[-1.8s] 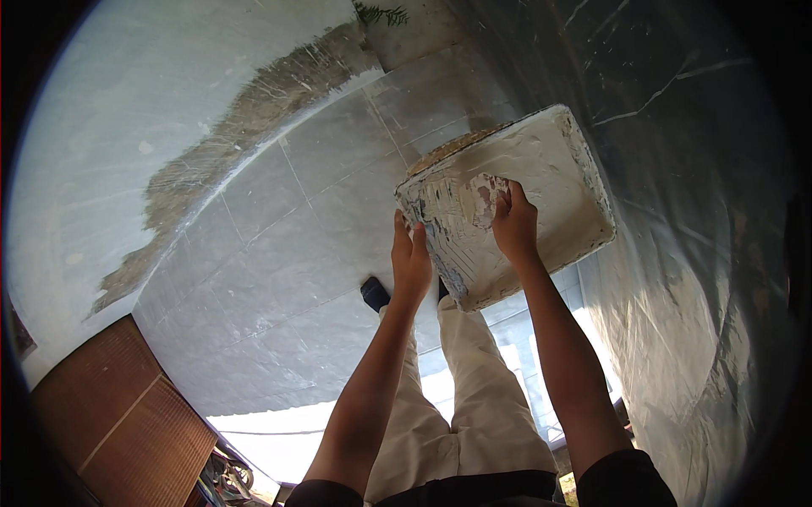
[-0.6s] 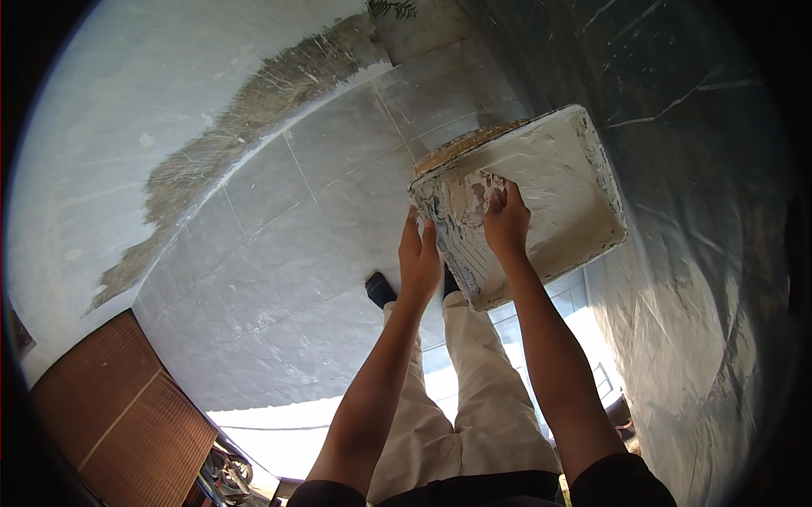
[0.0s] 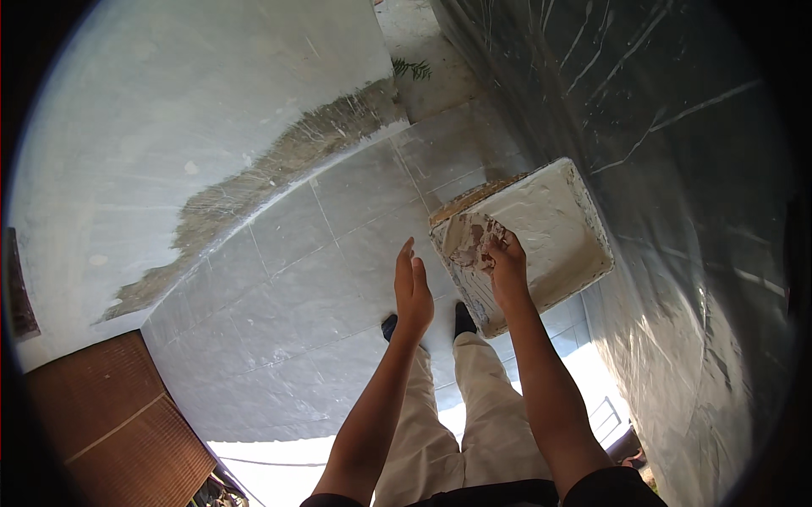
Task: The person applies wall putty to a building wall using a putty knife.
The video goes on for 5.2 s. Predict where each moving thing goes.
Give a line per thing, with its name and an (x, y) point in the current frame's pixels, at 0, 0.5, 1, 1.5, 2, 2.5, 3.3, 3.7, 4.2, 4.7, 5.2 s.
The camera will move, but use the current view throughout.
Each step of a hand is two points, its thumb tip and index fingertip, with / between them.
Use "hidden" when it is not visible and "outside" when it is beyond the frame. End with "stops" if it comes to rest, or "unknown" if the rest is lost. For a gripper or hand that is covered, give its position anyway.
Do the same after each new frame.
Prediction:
putty-stained putty knife: (475, 241) (378, 145) (105, 66) hidden hidden hidden hidden hidden hidden hidden hidden
left hand: (414, 258)/(409, 240) (274, 188)/(267, 153) unknown
right hand: (486, 241)/(487, 228) (393, 162)/(397, 125) (109, 83)/(119, 36) unknown

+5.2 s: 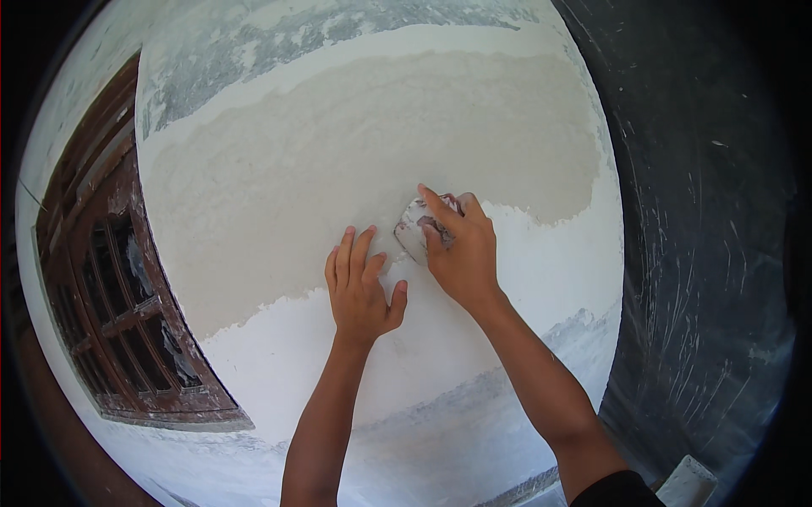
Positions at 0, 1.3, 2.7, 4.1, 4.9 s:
putty-stained putty knife: (421, 228) (429, 229) (398, 217) (492, 186) (520, 252)
right hand: (447, 219)/(443, 183) (459, 220)/(458, 181) (421, 208)/(418, 171) (481, 192)/(485, 154) (535, 246)/(532, 209)

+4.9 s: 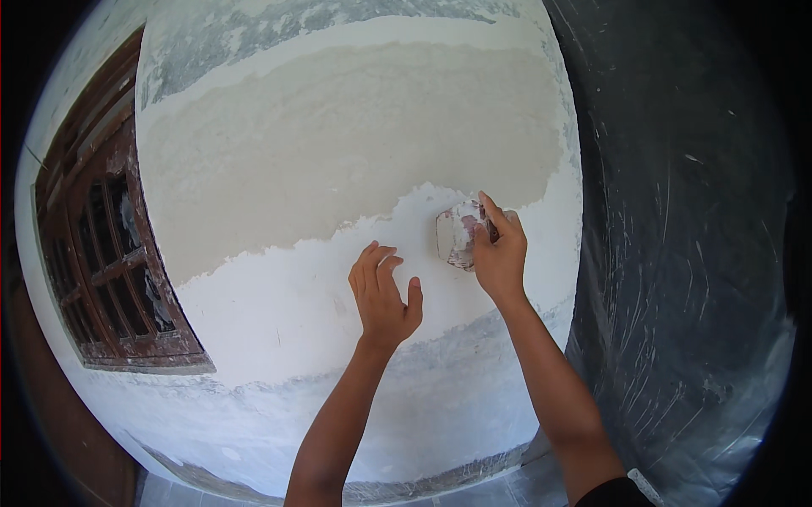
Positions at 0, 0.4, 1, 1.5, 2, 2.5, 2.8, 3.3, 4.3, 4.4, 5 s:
putty-stained putty knife: (463, 234) (483, 298) (494, 422) (518, 490) outside outside outside outside outside outside outside
left hand: (413, 279)/(400, 260) (452, 340)/(448, 321) (457, 443)/(448, 427) outside/(468, 501) outside outside outside outside outside stops
right hand: (479, 230)/(480, 196) (497, 293)/(496, 263) (512, 419)/(510, 390) (535, 485)/(533, 463) outside/(581, 494) outside outside outside outside outside outside

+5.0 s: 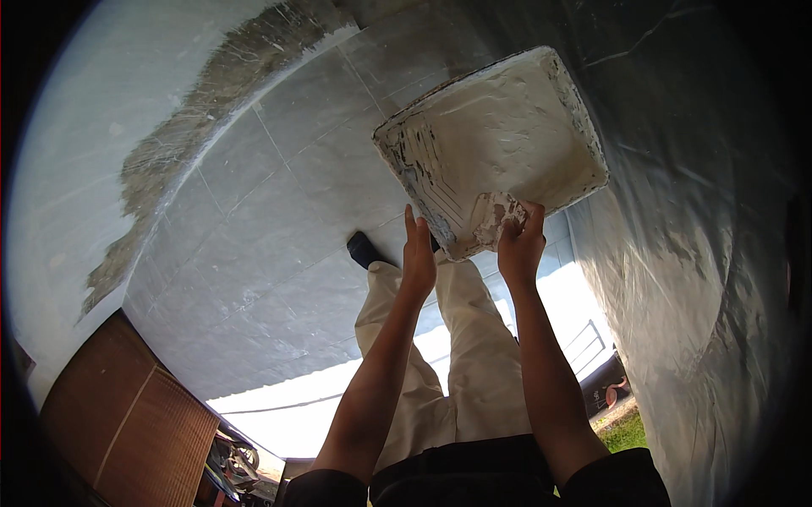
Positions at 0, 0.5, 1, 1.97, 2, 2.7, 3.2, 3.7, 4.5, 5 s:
putty-stained putty knife: (499, 218) (483, 209) (483, 193) (463, 171) (462, 169) (404, 99) (122, 54) hidden hidden hidden
left hand: (417, 221)/(408, 209) (406, 223)/(396, 211) (420, 215)/(407, 199) (401, 198)/(394, 184) (400, 198)/(393, 183) (319, 172)/(304, 136) (73, 196)/(68, 149) unknown
right hand: (510, 220)/(521, 202) (496, 214)/(504, 193) (499, 195)/(503, 175) (477, 170)/(489, 153) (475, 168)/(487, 151) (426, 107)/(433, 90) (132, 67)/(145, 13) unknown

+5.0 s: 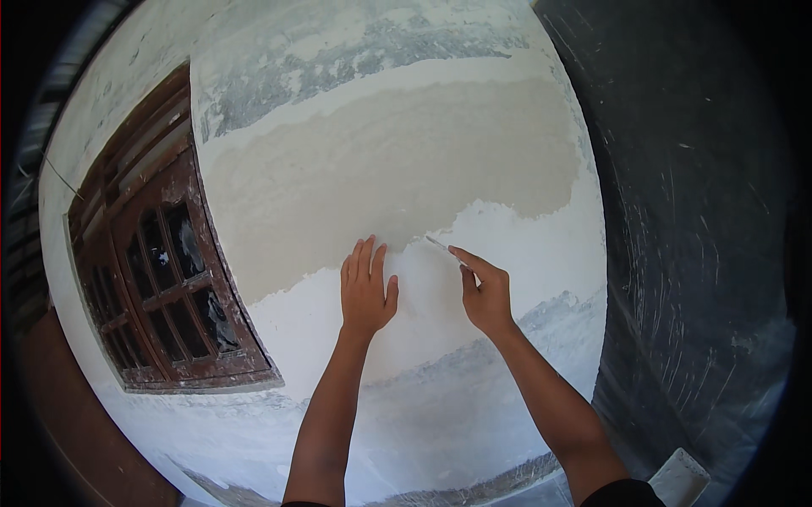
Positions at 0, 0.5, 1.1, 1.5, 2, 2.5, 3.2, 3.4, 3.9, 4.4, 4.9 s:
putty-stained putty knife: (445, 250) (429, 256) (442, 283) (418, 242) (469, 224) (427, 227) (451, 225) (398, 246) (418, 246) (472, 225) (417, 243)
right hand: (465, 270)/(454, 248) (433, 283)/(419, 263) (451, 302)/(441, 276) (424, 243)/(419, 217) (475, 226)/(476, 199) (434, 228)/(433, 199) (454, 228)/(460, 200) (405, 246)/(404, 218) (426, 247)/(428, 217) (474, 230)/(487, 203) (425, 244)/(428, 213)

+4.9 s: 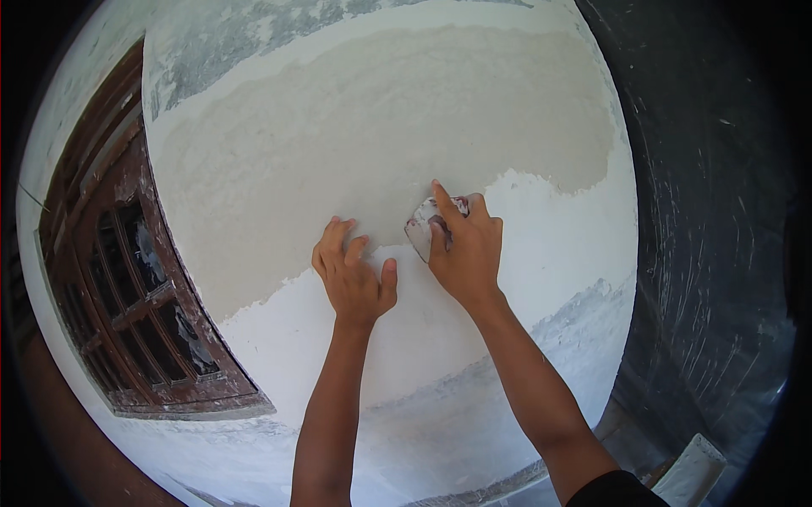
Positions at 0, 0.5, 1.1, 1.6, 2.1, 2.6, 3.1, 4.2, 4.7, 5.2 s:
putty-stained putty knife: (430, 227) (469, 212) (482, 150) (401, 195) (501, 133) (416, 214) (490, 217) (449, 217) (483, 206) (425, 193)
right hand: (441, 229)/(443, 187) (473, 213)/(488, 173) (487, 150)/(493, 112) (425, 179)/(414, 140) (507, 130)/(517, 96) (444, 205)/(443, 162) (500, 217)/(521, 181) (479, 211)/(496, 176) (491, 201)/(515, 167) (447, 184)/(453, 142)

